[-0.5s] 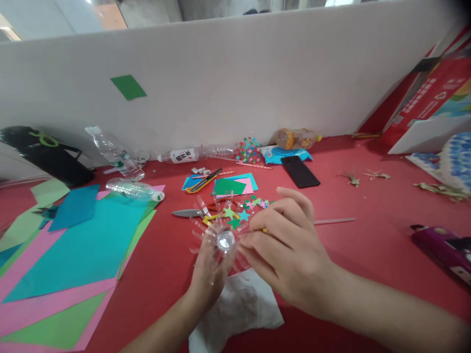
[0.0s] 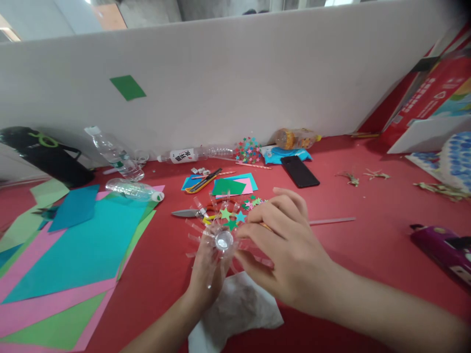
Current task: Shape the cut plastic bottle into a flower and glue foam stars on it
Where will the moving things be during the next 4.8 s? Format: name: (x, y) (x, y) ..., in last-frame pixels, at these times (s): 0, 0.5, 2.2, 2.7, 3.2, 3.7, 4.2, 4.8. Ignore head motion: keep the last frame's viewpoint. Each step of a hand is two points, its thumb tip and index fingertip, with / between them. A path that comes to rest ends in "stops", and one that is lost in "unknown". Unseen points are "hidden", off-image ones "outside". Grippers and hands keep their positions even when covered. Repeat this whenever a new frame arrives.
right hand: (242, 244)/(241, 241) (245, 244)/(240, 239) (248, 238)/(240, 237) (257, 227)/(256, 234) (247, 244)/(242, 246) (243, 244)/(240, 248) (241, 248)/(235, 244) (236, 250)/(233, 247)

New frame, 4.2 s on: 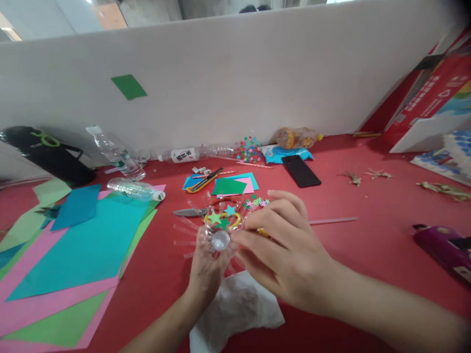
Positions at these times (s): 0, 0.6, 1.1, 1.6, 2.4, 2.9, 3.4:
right hand: (242, 247)/(237, 244) (238, 249)/(235, 246) (245, 243)/(244, 256) (241, 244)/(244, 250) (244, 242)/(242, 245) (242, 247)/(236, 244) (255, 231)/(246, 231)

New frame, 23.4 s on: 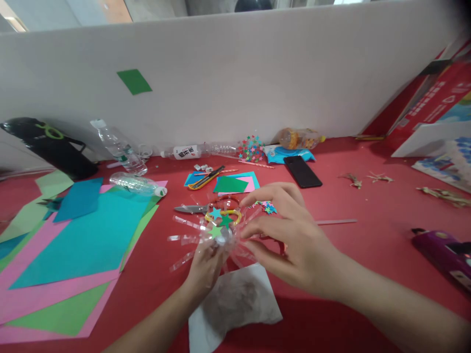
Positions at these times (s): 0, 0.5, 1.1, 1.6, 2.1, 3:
right hand: (254, 236)/(245, 242) (253, 233)/(249, 240) (263, 219)/(255, 228) (262, 224)/(255, 234) (247, 247)/(236, 245) (241, 256)/(244, 268)

